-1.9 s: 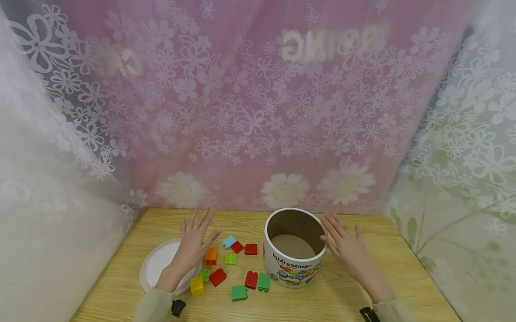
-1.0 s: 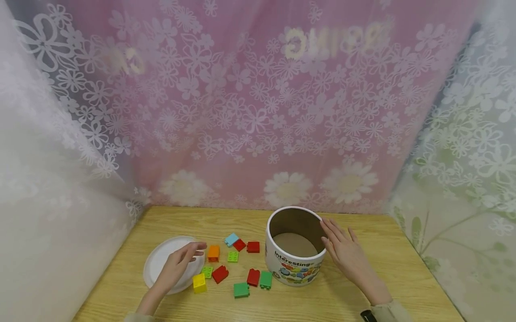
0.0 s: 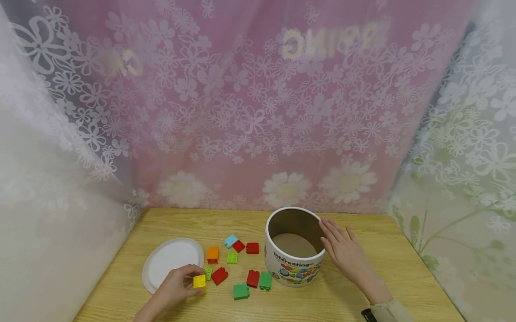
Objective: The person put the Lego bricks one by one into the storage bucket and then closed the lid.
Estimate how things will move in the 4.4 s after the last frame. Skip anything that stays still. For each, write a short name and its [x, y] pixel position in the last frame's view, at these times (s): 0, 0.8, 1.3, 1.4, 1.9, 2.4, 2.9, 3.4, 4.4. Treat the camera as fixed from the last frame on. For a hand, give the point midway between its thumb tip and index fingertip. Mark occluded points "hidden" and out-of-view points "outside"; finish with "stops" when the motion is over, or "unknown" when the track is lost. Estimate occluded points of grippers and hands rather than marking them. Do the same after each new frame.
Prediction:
yellow Lego brick: [199, 283] [214, 253] [231, 242] [235, 240] [252, 228] [276, 216] [295, 218] [305, 224] [304, 250]
left hand: [212, 281] [227, 252] [242, 242] [247, 240] [263, 228] [286, 216] [305, 218] [315, 224] [316, 219]

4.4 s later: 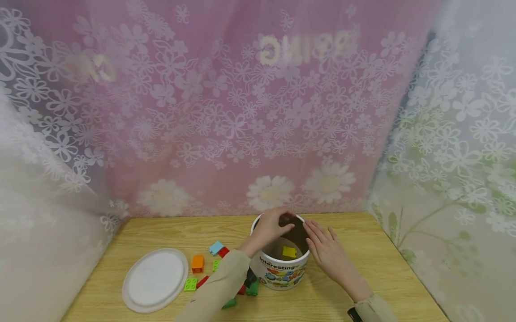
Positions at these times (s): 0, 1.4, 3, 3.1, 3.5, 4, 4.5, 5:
orange Lego brick: [198, 263] [198, 263] [197, 264] [198, 262] [199, 251] [203, 243] [214, 236] [230, 227]
left hand: [300, 220] [238, 220] [212, 261] [212, 259] [213, 248] [218, 241] [228, 234] [243, 226]

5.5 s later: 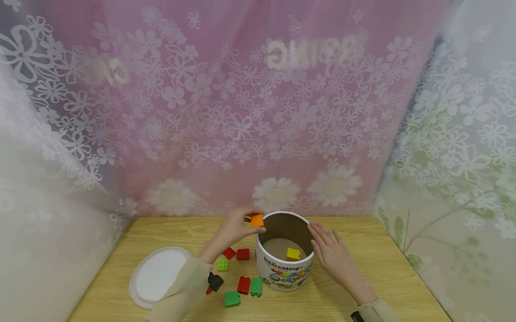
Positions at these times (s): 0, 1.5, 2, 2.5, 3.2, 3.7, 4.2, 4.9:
orange Lego brick: [257, 221] [281, 225] [271, 252] stops
left hand: [271, 221] [293, 226] [290, 220] [283, 215] [260, 212] [249, 218] [234, 233] [219, 256]

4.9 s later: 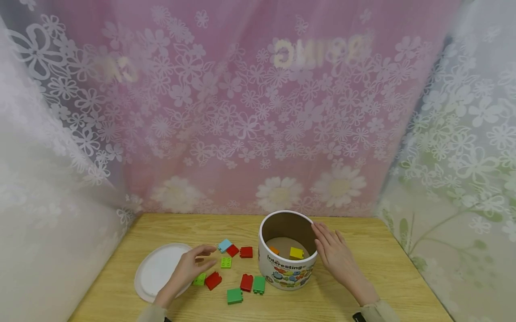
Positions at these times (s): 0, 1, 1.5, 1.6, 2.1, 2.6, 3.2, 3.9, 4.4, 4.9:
lime green Lego brick: [200, 279] [199, 278] [200, 279] [200, 279] [202, 266] [211, 251] [226, 236] [248, 223] [265, 218] [281, 219]
left hand: [222, 254] [213, 274] [212, 280] [212, 281] [214, 266] [223, 250] [237, 236] [259, 223] [276, 218] [291, 219]

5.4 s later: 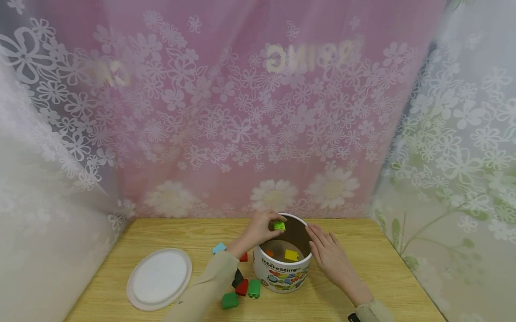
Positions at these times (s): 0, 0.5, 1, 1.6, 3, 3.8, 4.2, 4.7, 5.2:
lime green Lego brick: [280, 226] [280, 229] [278, 256] stops
light blue Lego brick: [218, 249] [218, 249] [218, 249] [218, 249] [218, 249] [219, 248] [220, 242] [225, 236] [231, 231]
left hand: [290, 226] [291, 229] [290, 224] [275, 215] [232, 238] [229, 248] [229, 240] [234, 234] [240, 229]

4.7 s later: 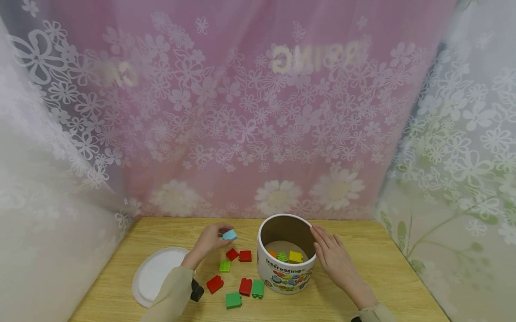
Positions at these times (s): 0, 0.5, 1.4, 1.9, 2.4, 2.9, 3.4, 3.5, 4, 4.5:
light blue Lego brick: [230, 235] [235, 230] [260, 220] [275, 222] [282, 227] [283, 229] [284, 247] stops
left hand: [239, 234] [244, 229] [269, 220] [283, 222] [290, 226] [292, 228] [292, 225] [292, 223] [285, 219] [262, 218]

